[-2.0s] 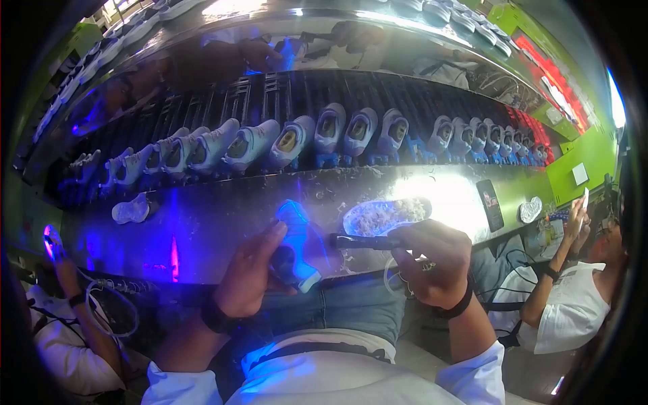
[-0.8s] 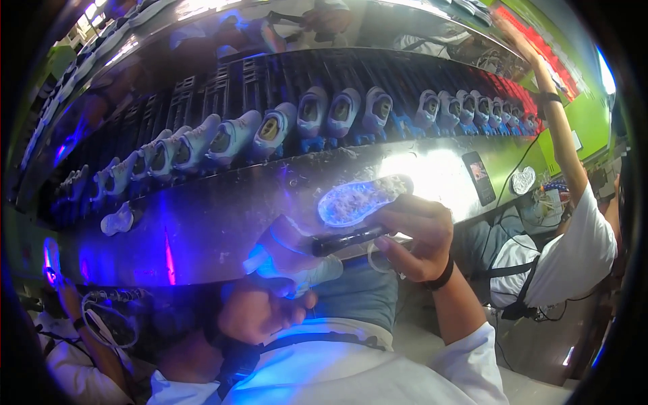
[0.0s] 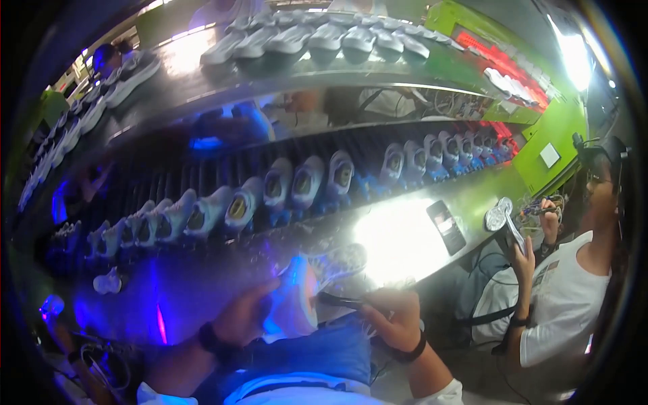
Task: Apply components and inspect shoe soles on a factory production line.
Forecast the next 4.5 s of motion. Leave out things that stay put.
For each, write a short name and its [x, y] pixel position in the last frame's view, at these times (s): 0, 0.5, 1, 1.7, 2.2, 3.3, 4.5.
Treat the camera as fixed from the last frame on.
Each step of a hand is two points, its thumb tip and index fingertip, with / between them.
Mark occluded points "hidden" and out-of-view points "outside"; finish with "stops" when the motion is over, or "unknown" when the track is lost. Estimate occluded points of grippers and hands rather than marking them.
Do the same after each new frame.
black-handled brush: [341, 302] [411, 283] [404, 285] [298, 311] [241, 311] [230, 350] [211, 311]
white sneaker upper: [292, 299] [370, 166] stops
white sneaker upper: [307, 181] [312, 180] [315, 180] [217, 260] [213, 337] [206, 336] [197, 306]
left hand: [279, 291]/[285, 281] [378, 171]/[367, 152] [335, 178]/[324, 162] [207, 273]/[211, 246] [220, 346]/[198, 328] [213, 349]/[191, 327] [191, 322]/[176, 291]
right hand: [364, 310]/[363, 300] [416, 298]/[410, 295] [408, 309]/[403, 303] [316, 329]/[318, 335] [253, 325]/[258, 320] [242, 362]/[245, 356] [223, 321]/[221, 309]

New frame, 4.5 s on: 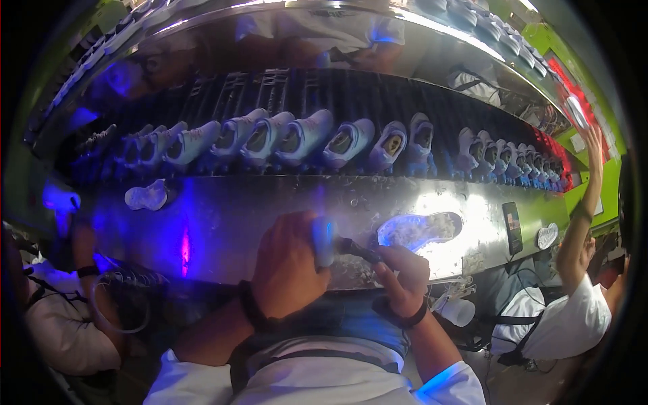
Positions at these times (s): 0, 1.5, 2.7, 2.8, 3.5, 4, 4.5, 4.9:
black-handled brush: [359, 251] [346, 273] [350, 276] [350, 274] [351, 261] [346, 267] [342, 271] [353, 279]
white sneaker upper: [320, 243] hidden [278, 231] [278, 232] [280, 253] [283, 268] [284, 276] [287, 274]
right hand: [377, 265]/[376, 250] [363, 289]/[362, 278] [375, 292]/[376, 280] [376, 291]/[376, 279] [387, 274]/[388, 252] [383, 276]/[380, 249] [370, 282]/[369, 258] [379, 291]/[381, 269]

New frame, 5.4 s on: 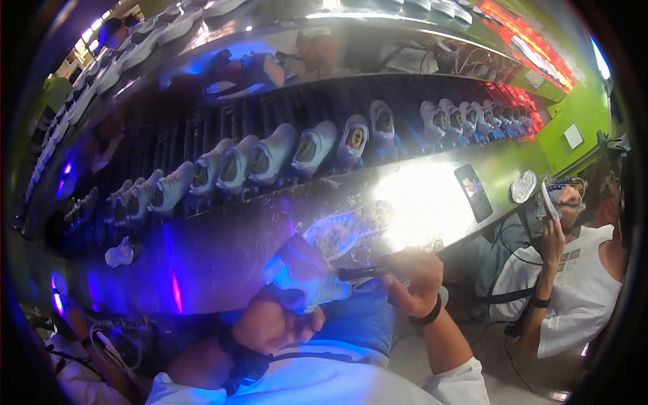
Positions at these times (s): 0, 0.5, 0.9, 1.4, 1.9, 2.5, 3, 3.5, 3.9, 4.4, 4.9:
black-handled brush: [360, 272] [450, 248] [448, 254] [442, 252] [409, 264] [254, 271] [241, 278] [243, 303] [250, 302] [246, 307] [240, 302]
white sneaker upper: [305, 274] [385, 161] [406, 129] [409, 117] stops
white sneaker upper with yellow label: [353, 140] [353, 140] [351, 145] [348, 151] [312, 163] [221, 306] [220, 307] [211, 283] [209, 273] [212, 268] [221, 283]
left hand: [285, 283]/[318, 300] [372, 170]/[365, 140] [412, 123]/[401, 110] [386, 134]/[371, 115] [298, 156]/[302, 160] [207, 318]/[202, 297] [203, 320]/[202, 305] [194, 298]/[194, 277] [190, 281]/[186, 260] [187, 277]/[180, 248] [195, 296]/[196, 263]
right hand: [383, 279]/[384, 261] [452, 262]/[440, 269] [453, 270]/[446, 268] [446, 273]/[441, 268] [418, 288]/[415, 280] [273, 300]/[278, 285] [260, 299]/[263, 284] [261, 322]/[263, 312] [258, 323]/[262, 308] [257, 328]/[260, 314] [267, 320]/[261, 301]

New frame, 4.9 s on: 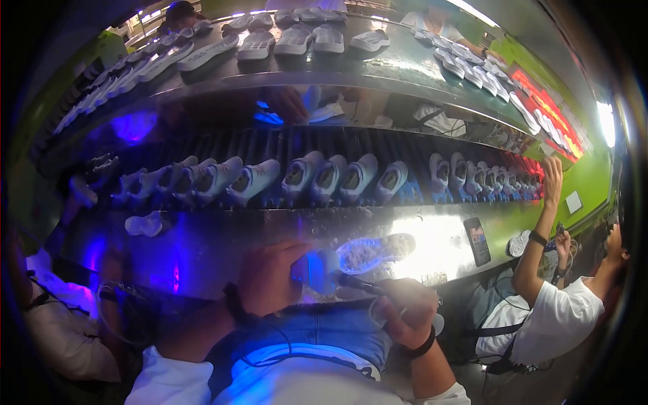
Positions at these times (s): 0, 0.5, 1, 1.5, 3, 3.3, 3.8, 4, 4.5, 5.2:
black-handled brush: [358, 283] [355, 285] [343, 288] [338, 280] [323, 286] [318, 272] [326, 268] [331, 270] [364, 267] [426, 294]
white sneaker upper with yellow label: [316, 271] [312, 288] [304, 285] [299, 292] [263, 252] [270, 257] [273, 265] [275, 267] [322, 258] [424, 176]
left hand: [297, 279]/[313, 246] [302, 314]/[310, 281] [297, 317]/[306, 287] [293, 327]/[306, 293] [256, 250]/[269, 245] [254, 240]/[269, 252] [260, 279]/[284, 267] [257, 270]/[290, 276] [312, 273]/[326, 240] [429, 180]/[417, 164]
right hand: [382, 298]/[383, 281] [370, 299]/[370, 283] [357, 303]/[359, 287] [355, 297]/[357, 284] [341, 302]/[342, 288] [347, 283]/[346, 265] [349, 277]/[349, 256] [350, 279]/[350, 260] [380, 279]/[383, 273] [438, 302]/[428, 302]

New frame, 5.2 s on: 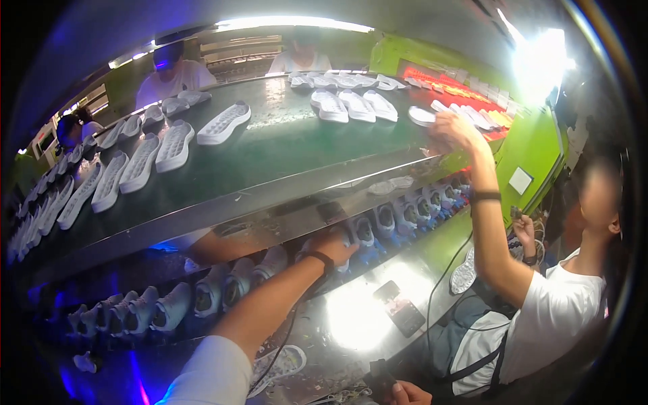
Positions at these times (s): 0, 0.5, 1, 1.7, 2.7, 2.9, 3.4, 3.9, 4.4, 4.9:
black-handled brush: [381, 379] [350, 388] [235, 398] outside outside outside outside outside outside outside
white sneaker upper: [269, 267] [272, 272] outside outside outside outside outside outside outside outside
left hand: [351, 245]/[333, 232] [274, 281]/[259, 270] outside/[165, 387] outside outside/[146, 388] outside/[151, 388] outside outside outside outside/[140, 382]
right hand: [397, 383]/[388, 384] [366, 400]/[361, 394] outside outside outside outside outside outside outside outside

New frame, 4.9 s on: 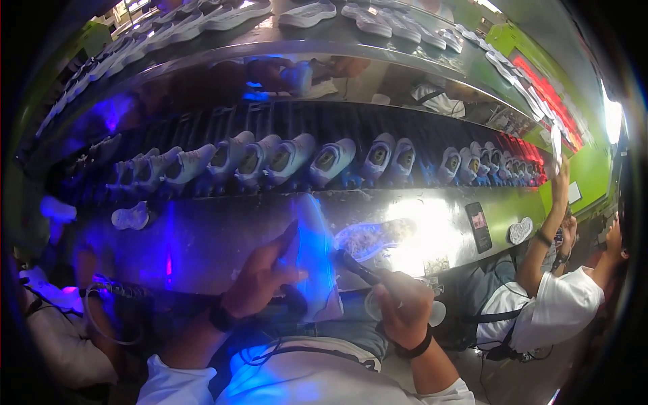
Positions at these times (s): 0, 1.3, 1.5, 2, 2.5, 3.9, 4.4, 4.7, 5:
black-handled brush: [357, 268] [355, 255] [359, 256] [367, 265] [384, 255] [429, 278] [368, 270] [318, 261] [299, 254]
white sneaker upper: [312, 258] [289, 247] [293, 255] [309, 262] [356, 249] hidden [445, 155] stops
white sneaker upper: [379, 156] [379, 156] [379, 156] [379, 156] [379, 156] [376, 156] [271, 195] [199, 262] [196, 290]
left hand: [301, 274]/[306, 223] [270, 227]/[288, 240] [273, 226]/[306, 247] [280, 273]/[315, 282] [336, 243]/[349, 248] [381, 159]/[365, 149] [282, 175]/[294, 172] [222, 256]/[221, 219] [221, 294]/[222, 265]
right hand: [376, 286]/[379, 271] [384, 265]/[386, 245] [386, 264]/[387, 242] [387, 271]/[388, 251] [402, 271]/[404, 264] [443, 306]/[435, 301] [367, 296]/[366, 288] [330, 293]/[329, 294] [313, 290]/[321, 272]

